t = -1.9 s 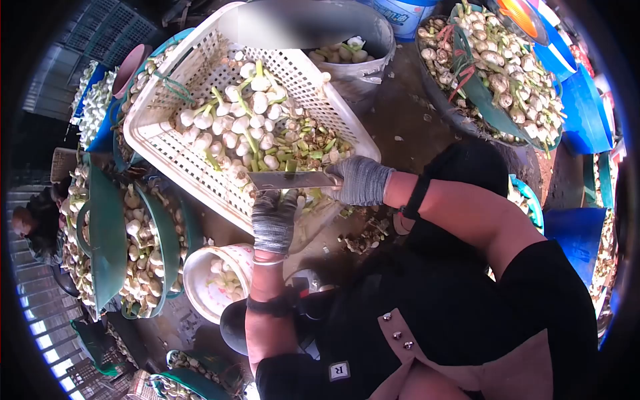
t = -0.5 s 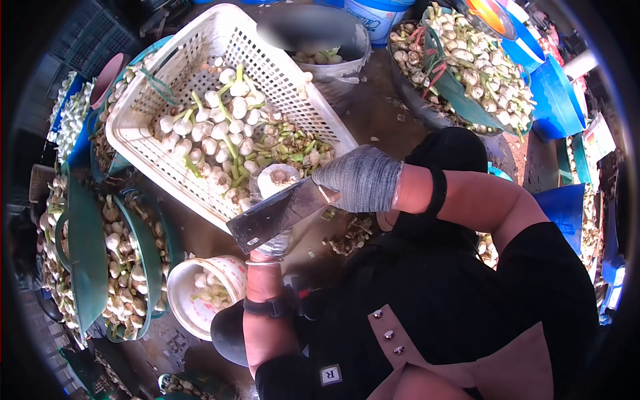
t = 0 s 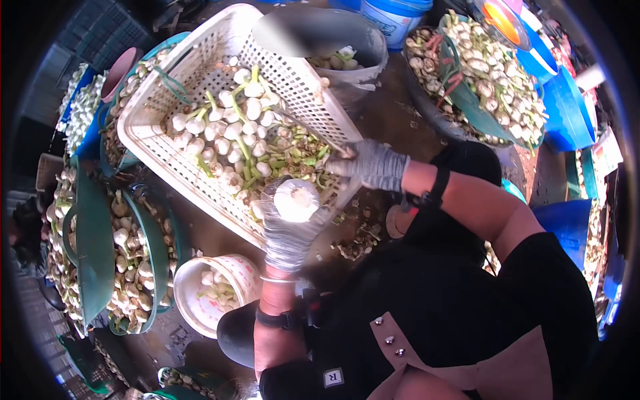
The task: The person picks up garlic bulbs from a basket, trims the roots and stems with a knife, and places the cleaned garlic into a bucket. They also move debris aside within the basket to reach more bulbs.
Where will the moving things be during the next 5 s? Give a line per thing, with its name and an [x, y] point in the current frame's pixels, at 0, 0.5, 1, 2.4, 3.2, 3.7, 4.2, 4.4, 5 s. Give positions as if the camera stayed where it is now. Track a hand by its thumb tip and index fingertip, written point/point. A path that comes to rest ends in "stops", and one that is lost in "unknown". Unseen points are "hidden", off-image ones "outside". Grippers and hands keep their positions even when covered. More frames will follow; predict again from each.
broad-bladed knife: [312, 132] [306, 107] [303, 182] [308, 174] [302, 127] [284, 195] [302, 208] [321, 149] [316, 148]
large white garlic bulb: [296, 200] [324, 179] [296, 174] [351, 48] stops
white garlic bulb: hidden hidden hidden hidden [294, 185] [279, 182] [289, 190] [290, 224] hidden
left hand: [329, 205]/[306, 187] [368, 168]/[350, 119] [346, 184]/[323, 157] [276, 189]/[272, 191] [304, 203]/[277, 175] [304, 195]/[283, 173] [299, 204]/[304, 187] [308, 228]/[275, 206] [271, 192]/[269, 191]
right hand: [326, 165]/[336, 171] [338, 159]/[333, 152] [357, 178]/[352, 169] [343, 199]/[336, 176] [306, 168]/[322, 184] [332, 193]/[339, 182] [346, 192]/[339, 185] [354, 163]/[354, 159] [327, 161]/[341, 157]

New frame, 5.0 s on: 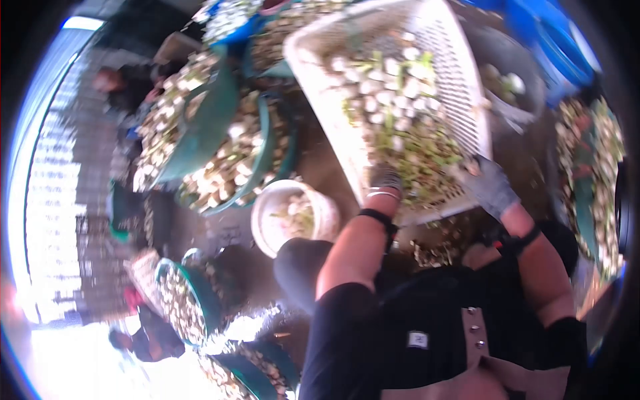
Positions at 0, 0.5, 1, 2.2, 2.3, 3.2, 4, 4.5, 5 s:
broad-bladed knife: [455, 155] [435, 153] [434, 149] [446, 152] [422, 169] [444, 156] [427, 159] [469, 135] [490, 101]
white garlic bulb: hidden [406, 172] [405, 180] [405, 180] [407, 186] [390, 207] hidden hidden hidden
left hand: [395, 167]/[394, 165] [414, 173]/[414, 169] [414, 176]/[410, 171] [409, 182]/[416, 179] [425, 204]/[425, 188] [404, 202]/[403, 187] [404, 181]/[401, 176] [401, 164]/[405, 163] [455, 160]/[450, 148]
right hand: [458, 171]/[470, 175] [463, 183]/[466, 173] [445, 185]/[453, 185] [445, 181]/[451, 182] [447, 201]/[456, 195] [465, 182]/[468, 178] [452, 187]/[461, 183] [461, 167]/[473, 172] [487, 143]/[485, 141]

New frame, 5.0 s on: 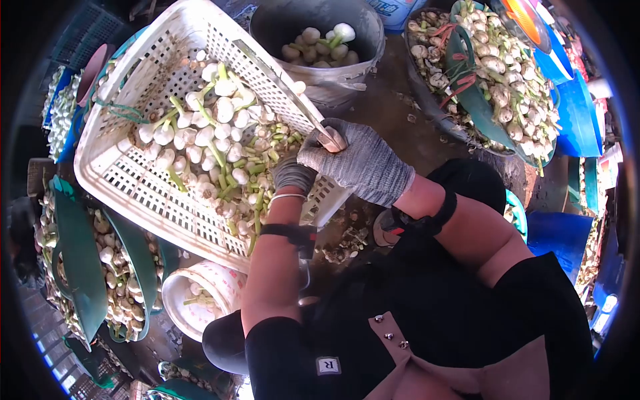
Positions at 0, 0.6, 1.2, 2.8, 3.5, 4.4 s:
broad-bladed knife: [290, 95] [293, 182] [270, 177] [277, 134] [293, 119] [262, 261]
white garlic bulb: hidden [240, 212] [254, 242] hidden hidden hidden
left hand: [304, 159]/[294, 148] [246, 212]/[254, 207] [274, 253]/[255, 214] [238, 229]/[221, 215] [263, 193]/[248, 191] [259, 244]/[253, 232]
right hand: [308, 157]/[307, 150] [326, 208]/[335, 194] [268, 211]/[274, 221] [284, 185]/[290, 173] [301, 166]/[307, 160] [308, 242]/[302, 232]

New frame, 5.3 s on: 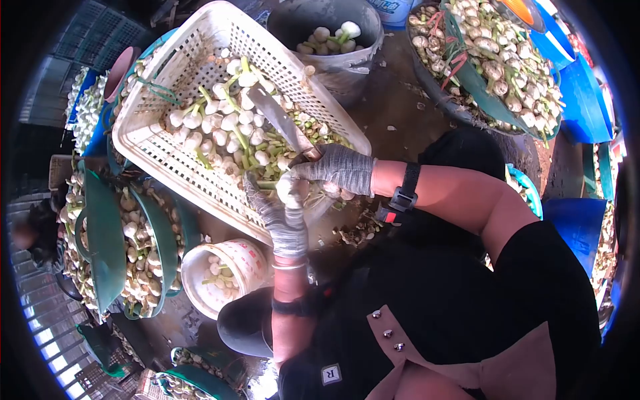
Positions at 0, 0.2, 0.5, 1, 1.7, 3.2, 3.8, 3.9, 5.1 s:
broad-bladed knife: [278, 118] [276, 124] [264, 163] [293, 137] [293, 111] [274, 205] [281, 216] [284, 217] [283, 164]
white garlic bulb: [292, 187] [287, 188] [284, 191] [194, 246] hidden hidden hidden hidden hidden
long-stemmed garlic bulb: hidden hidden hidden hidden hidden [269, 186] [278, 198] [279, 200] [295, 196]
left hand: [310, 183]/[267, 167] [278, 186]/[279, 170] [274, 185]/[288, 170] [208, 246]/[199, 242] [293, 159]/[276, 162] [285, 200]/[281, 184] [297, 208]/[289, 194] [300, 212]/[291, 198] [310, 197]/[282, 178]
right hand: [289, 173]/[290, 176] [292, 181]/[290, 176] [298, 189]/[295, 172] [314, 171]/[316, 160] [312, 147]/[318, 142] [320, 194]/[317, 181] [324, 197]/[321, 192] [326, 192]/[323, 188] [295, 206]/[289, 182]

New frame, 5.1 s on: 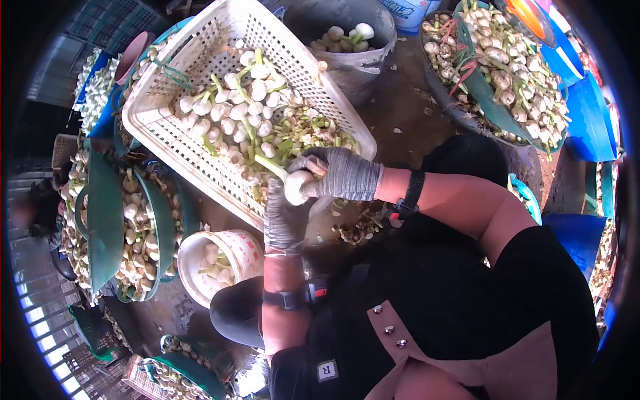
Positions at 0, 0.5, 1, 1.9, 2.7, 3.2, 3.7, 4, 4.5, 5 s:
broad-bladed knife: [290, 152] [285, 193] [295, 155] [311, 95] [286, 157] [288, 94] [271, 198] [281, 206] [286, 93] [298, 104]
long-stemmed garlic bulb: [299, 187] [271, 205] [295, 94] [351, 33] stops
white garlic bulb: hidden hidden hidden hidden [275, 177] [285, 166] [267, 179] [274, 186] [177, 257] hidden
left hand: [314, 187]/[287, 167] [283, 213]/[284, 205] [268, 78]/[283, 72] [309, 142]/[307, 130] [284, 173]/[287, 162] [295, 163]/[272, 147] [287, 194]/[282, 180] [284, 196]/[276, 182] [180, 257]/[150, 252] [326, 160]/[321, 155]
right hand: [299, 194]/[294, 171] [326, 189]/[333, 186] [334, 181]/[340, 177] [323, 136]/[331, 141] [323, 165]/[334, 158] [293, 146]/[307, 152] [318, 188]/[318, 174] [325, 188]/[318, 178] [320, 133]/[333, 129] [326, 137]/[344, 131]

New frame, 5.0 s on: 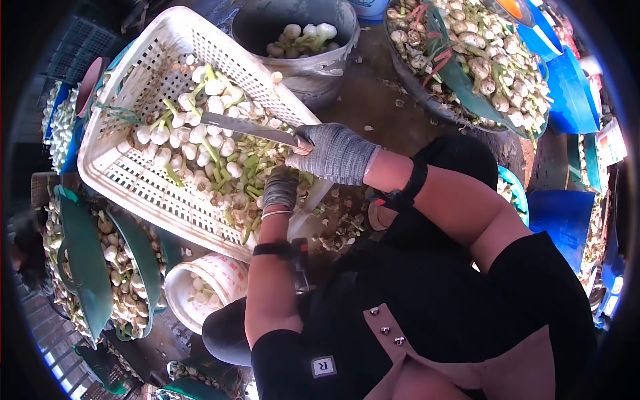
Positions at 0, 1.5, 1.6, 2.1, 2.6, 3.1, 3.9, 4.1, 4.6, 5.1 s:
broad-bladed knife: [252, 129] [244, 154] [246, 167] [253, 241] [256, 161] [227, 193] [232, 168] [264, 101] [242, 116] [232, 148]
white garlic bulb: hidden [256, 173] [250, 181] [250, 212] [244, 234] [275, 218] [259, 205] [158, 251] hidden hidden
left hand: [295, 173]/[289, 168] [262, 177]/[258, 163] [259, 182]/[251, 165] [262, 224]/[258, 209] [266, 231]/[237, 217] [279, 211]/[262, 190] [272, 209]/[262, 187] [166, 251]/[161, 247] [261, 199]/[259, 196] [269, 195]/[257, 192]
right hand: [288, 163]/[308, 152] [284, 180]/[293, 167] [286, 187]/[298, 171] [298, 222]/[296, 213] [291, 198]/[290, 187] [273, 237]/[265, 209] [272, 204]/[284, 189] [284, 159]/[290, 157] [266, 173]/[267, 167] [266, 189]/[274, 179]

